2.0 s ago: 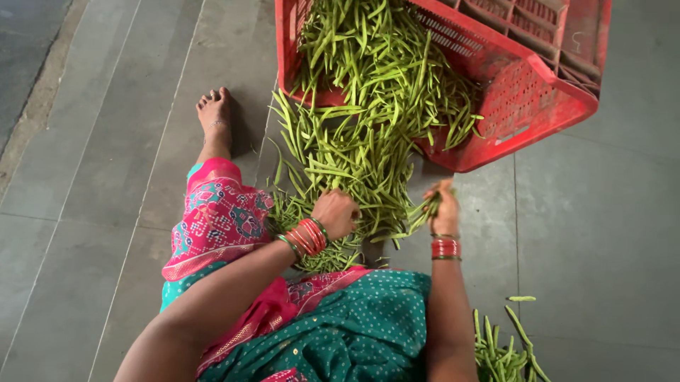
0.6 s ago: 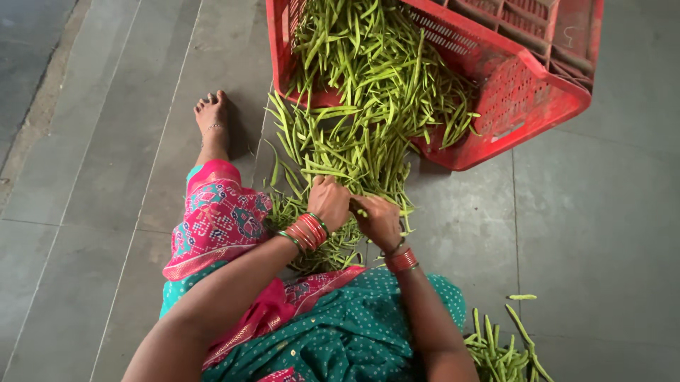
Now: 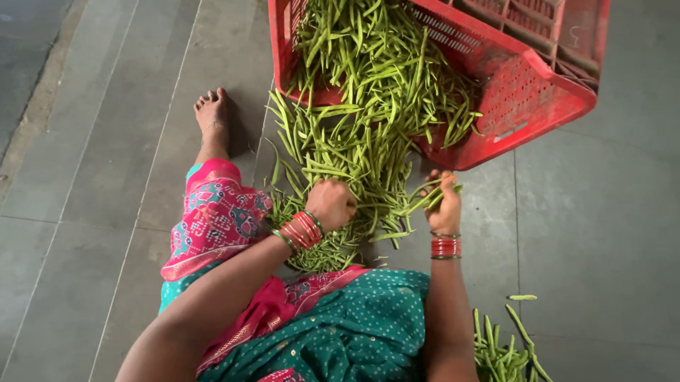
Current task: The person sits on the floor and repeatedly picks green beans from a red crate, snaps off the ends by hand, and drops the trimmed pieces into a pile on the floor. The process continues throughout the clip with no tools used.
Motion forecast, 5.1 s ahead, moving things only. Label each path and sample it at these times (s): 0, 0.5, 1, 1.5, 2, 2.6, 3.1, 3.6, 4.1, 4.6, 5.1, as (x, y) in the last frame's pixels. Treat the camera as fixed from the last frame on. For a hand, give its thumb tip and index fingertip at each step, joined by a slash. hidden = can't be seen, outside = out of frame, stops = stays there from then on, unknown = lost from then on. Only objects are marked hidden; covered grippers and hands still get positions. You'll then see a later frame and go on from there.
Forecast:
bunch of green beans: (433, 195) (403, 173) (405, 204) (373, 208) (386, 211) (402, 194) (407, 217) (393, 203) (383, 212) (443, 212) (415, 197)
left hand: (350, 210)/(351, 209) (348, 224)/(340, 215) (345, 193)/(364, 169) (340, 204)/(341, 203) (359, 197)/(366, 204) (345, 226)/(337, 217) (365, 221)/(364, 212) (353, 204)/(353, 206) (359, 205)/(364, 206) (335, 218)/(332, 214) (352, 216)/(349, 206)
right hand: (449, 174)/(441, 174) (386, 172)/(394, 176) (384, 215)/(384, 212) (357, 212)/(359, 202) (399, 192)/(392, 195) (388, 193)/(397, 191) (395, 200)/(392, 198) (379, 197)/(381, 189) (367, 209)/(368, 204) (439, 184)/(438, 190) (394, 195)/(397, 196)

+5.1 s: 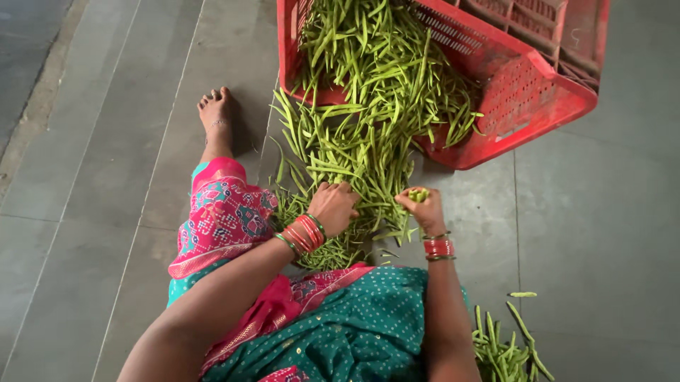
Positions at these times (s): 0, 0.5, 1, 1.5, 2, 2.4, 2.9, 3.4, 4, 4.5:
bunch of green beans: (416, 196) (410, 198) (394, 208) (380, 214) (486, 229) outside hidden hidden hidden hidden
small bunch of green beans: hidden hidden hidden hidden hidden hidden hidden (413, 192) (367, 205) (354, 209)
left hand: (354, 215)/(351, 205) (352, 217)/(348, 211) (356, 207)/(364, 196) (352, 209)/(353, 212) (343, 207)/(339, 212) (337, 221)/(331, 211) (335, 220)/(328, 208) (351, 216)/(342, 208) (355, 209)/(357, 209) (347, 212)/(344, 210)
right hand: (396, 195)/(398, 195) (394, 198)/(399, 195) (381, 206)/(383, 202) (370, 210)/(365, 204) (484, 224)/(487, 218) (509, 356)/(563, 369) (410, 190)/(426, 196) (426, 185)/(431, 179) (360, 208)/(361, 191) (359, 208)/(355, 207)

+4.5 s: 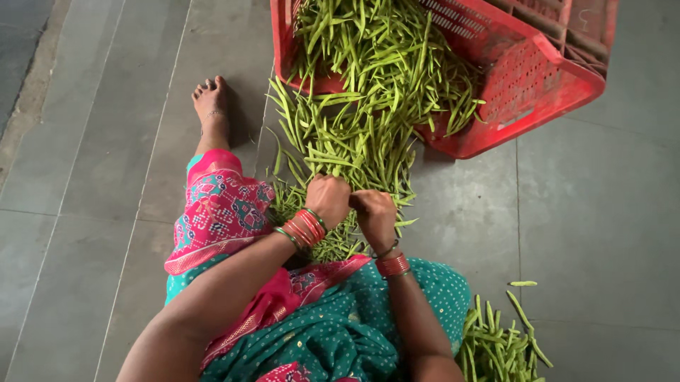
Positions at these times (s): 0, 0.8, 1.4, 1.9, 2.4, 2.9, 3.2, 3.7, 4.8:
small bunch of green beans: (354, 199) (398, 183) (392, 197) (359, 195) (381, 196) (422, 182) (403, 173) (386, 200) (416, 208)
left hand: (346, 202)/(343, 201) (344, 210)/(353, 204) (356, 188)/(356, 190) (342, 199)/(339, 198) (363, 189)/(368, 191) (361, 205)/(358, 189) (358, 209)/(357, 195) (357, 195)/(365, 178) (347, 213)/(350, 210)
right hand: (358, 199)/(355, 198) (390, 176)/(397, 173) (404, 204)/(398, 204) (361, 198)/(359, 190) (384, 188)/(380, 189) (407, 168)/(408, 166) (393, 169)/(397, 156) (384, 187)/(377, 181) (428, 164)/(421, 170)

